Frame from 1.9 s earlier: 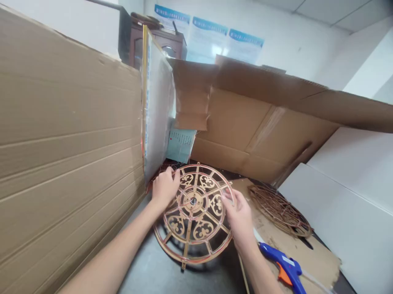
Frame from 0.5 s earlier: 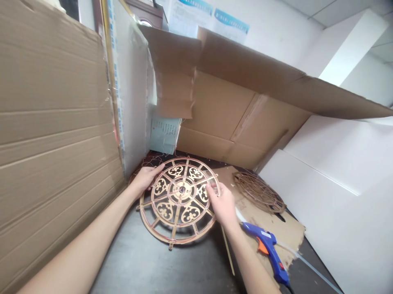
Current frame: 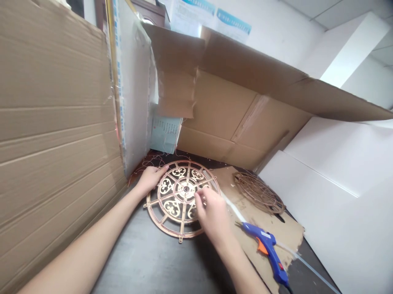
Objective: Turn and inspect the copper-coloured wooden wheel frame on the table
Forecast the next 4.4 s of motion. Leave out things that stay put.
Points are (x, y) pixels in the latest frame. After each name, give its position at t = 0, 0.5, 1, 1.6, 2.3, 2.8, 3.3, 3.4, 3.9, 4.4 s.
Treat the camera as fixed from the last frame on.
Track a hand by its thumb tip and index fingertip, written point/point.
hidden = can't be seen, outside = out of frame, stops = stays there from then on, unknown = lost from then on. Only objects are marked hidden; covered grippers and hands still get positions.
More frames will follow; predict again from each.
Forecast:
copper-coloured ornate wheel frame: (185, 191) (186, 192) (187, 189) (188, 191) (188, 191) (184, 181) (182, 177) stops
left hand: (169, 165)/(162, 179) (170, 166)/(161, 179) (168, 165)/(164, 178) (168, 166)/(165, 176) (167, 166)/(164, 176) (159, 159)/(159, 172) (155, 156)/(156, 169) stops
right hand: (199, 193)/(197, 200) (120, 293)/(141, 290) (140, 257)/(142, 244) (144, 253)/(150, 248) (144, 254)/(149, 247) (183, 203)/(180, 200) (213, 184)/(213, 182) (209, 185)/(208, 184) (211, 185)/(208, 187) (212, 186)/(209, 184)

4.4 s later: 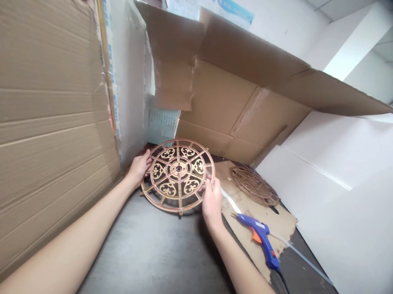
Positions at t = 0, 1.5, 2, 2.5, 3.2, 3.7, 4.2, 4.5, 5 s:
left hand: (151, 150)/(151, 162) (150, 148)/(150, 162) (141, 140)/(146, 160) (155, 148)/(158, 158) (158, 156)/(157, 159) stops

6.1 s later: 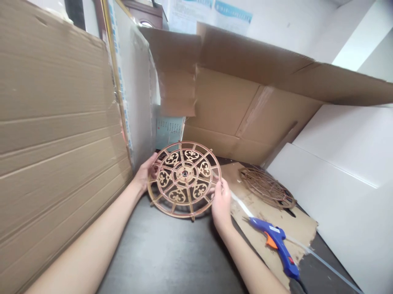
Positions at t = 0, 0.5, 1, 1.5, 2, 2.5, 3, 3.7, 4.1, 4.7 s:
left hand: (158, 153)/(161, 163) (134, 152)/(167, 158) (139, 151)/(168, 158) (141, 150)/(171, 157) (145, 149)/(171, 156) (151, 150)/(166, 159) (152, 153)/(162, 159) (154, 154)/(164, 157) stops
right hand: (218, 181)/(213, 178) (224, 181)/(221, 175) (223, 182)/(217, 183) (223, 182)/(216, 185) (220, 181)/(215, 187) stops

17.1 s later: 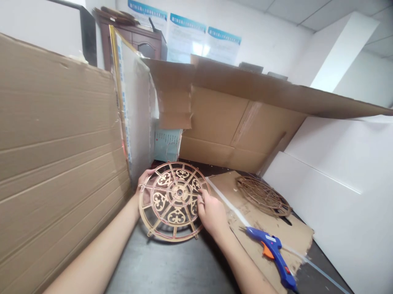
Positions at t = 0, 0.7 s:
left hand: (159, 171)/(173, 169) (156, 163)/(169, 166)
right hand: (201, 197)/(197, 192) (207, 192)/(208, 187)

